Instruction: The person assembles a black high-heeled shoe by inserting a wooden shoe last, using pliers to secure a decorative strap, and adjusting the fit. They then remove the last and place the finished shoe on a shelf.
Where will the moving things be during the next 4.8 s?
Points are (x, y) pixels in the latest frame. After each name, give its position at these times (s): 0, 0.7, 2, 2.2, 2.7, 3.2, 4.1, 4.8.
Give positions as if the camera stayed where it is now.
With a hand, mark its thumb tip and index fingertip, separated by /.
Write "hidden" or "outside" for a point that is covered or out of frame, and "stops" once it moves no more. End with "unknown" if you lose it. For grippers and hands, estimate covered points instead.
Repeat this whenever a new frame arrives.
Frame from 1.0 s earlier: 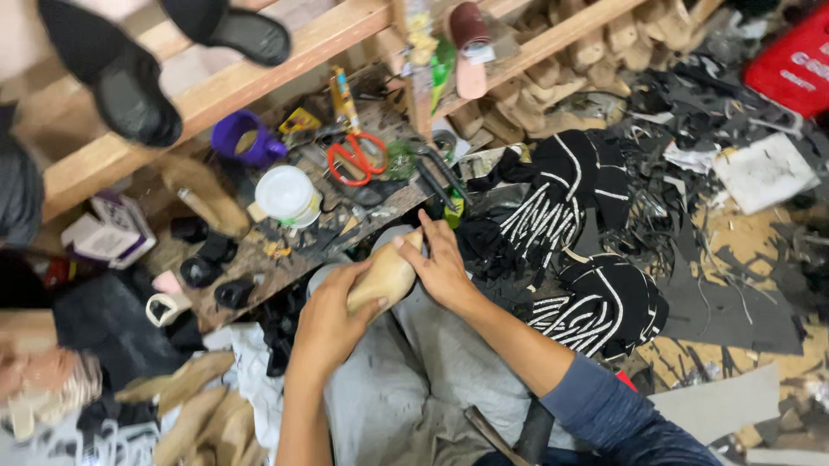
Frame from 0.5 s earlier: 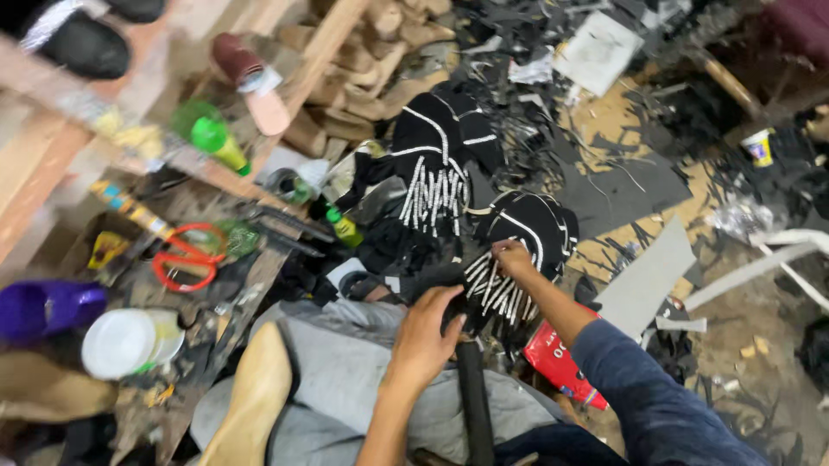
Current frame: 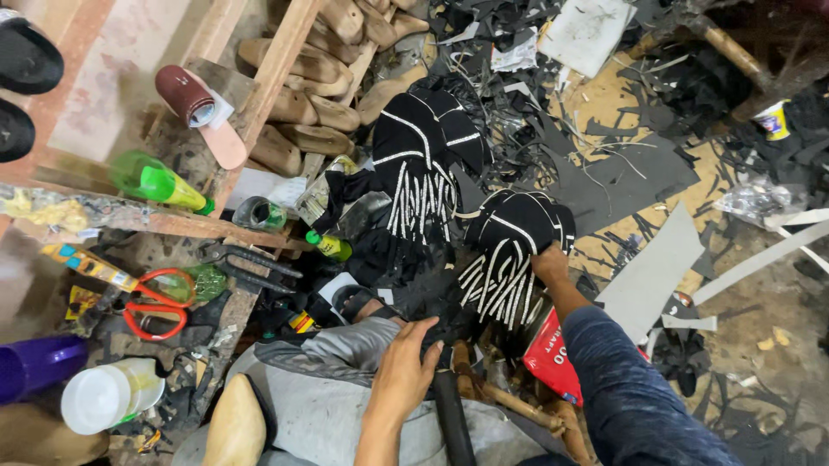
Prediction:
wooden shoe last: (236, 425) (236, 425) (236, 425) (236, 425) (236, 425) (236, 425) outside outside
black shoe upper with rhinestone strap: (516, 224) (506, 225) (504, 213) (499, 233) (500, 235) (569, 165) (92, 332) outside
left hand: (440, 343)/(434, 318) (438, 343)/(431, 318) (436, 346)/(430, 320) (437, 347)/(432, 321) (440, 345)/(434, 320) (365, 387)/(357, 354) outside/(199, 430) outside
right hand: (524, 249)/(558, 230) (525, 234)/(536, 226) (535, 235)/(536, 219) (516, 257)/(525, 243) (532, 232)/(546, 232) (601, 202)/(608, 189) (234, 367)/(202, 354) outside

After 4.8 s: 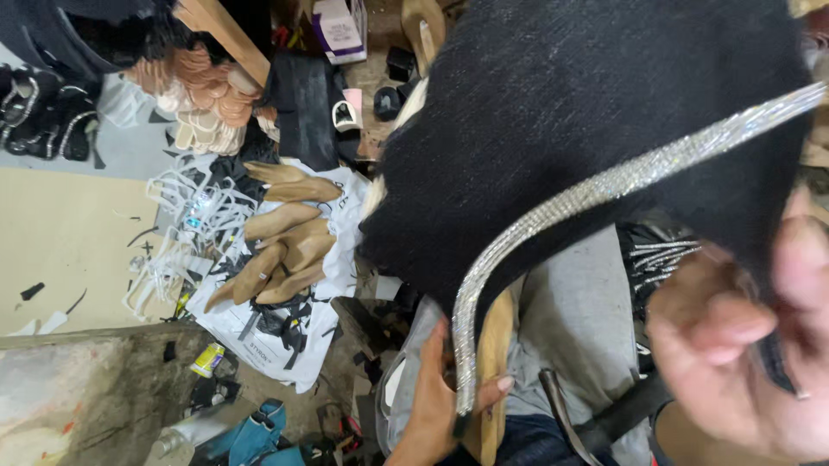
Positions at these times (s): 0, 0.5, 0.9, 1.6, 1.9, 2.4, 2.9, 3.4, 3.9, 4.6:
wooden shoe last: (492, 369) (477, 384) (478, 381) (512, 413) (516, 420) (518, 428) (519, 408) (517, 412) (486, 417) (451, 445)
black shoe upper with rhinestone strap: (596, 142) (479, 303) (478, 304) (513, 319) (522, 326) (518, 348) (517, 316) (516, 316) (490, 318) (446, 338)
left hand: (503, 381)/(451, 314) (381, 309)/(419, 305) (443, 319)/(436, 328) (467, 342)/(463, 342) (473, 357)/(476, 345) (468, 376)/(453, 371) (471, 351)/(470, 351) (470, 352)/(469, 351) (453, 355)/(470, 325) (429, 371)/(438, 345)
right hand: (780, 258)/(737, 242) (536, 337)/(524, 327) (522, 336)/(519, 336) (561, 356)/(559, 347) (576, 373)/(570, 357) (580, 381)/(568, 343) (574, 341)/(561, 335) (568, 345)/(556, 341) (527, 366)/(535, 339) (515, 381)/(514, 383)

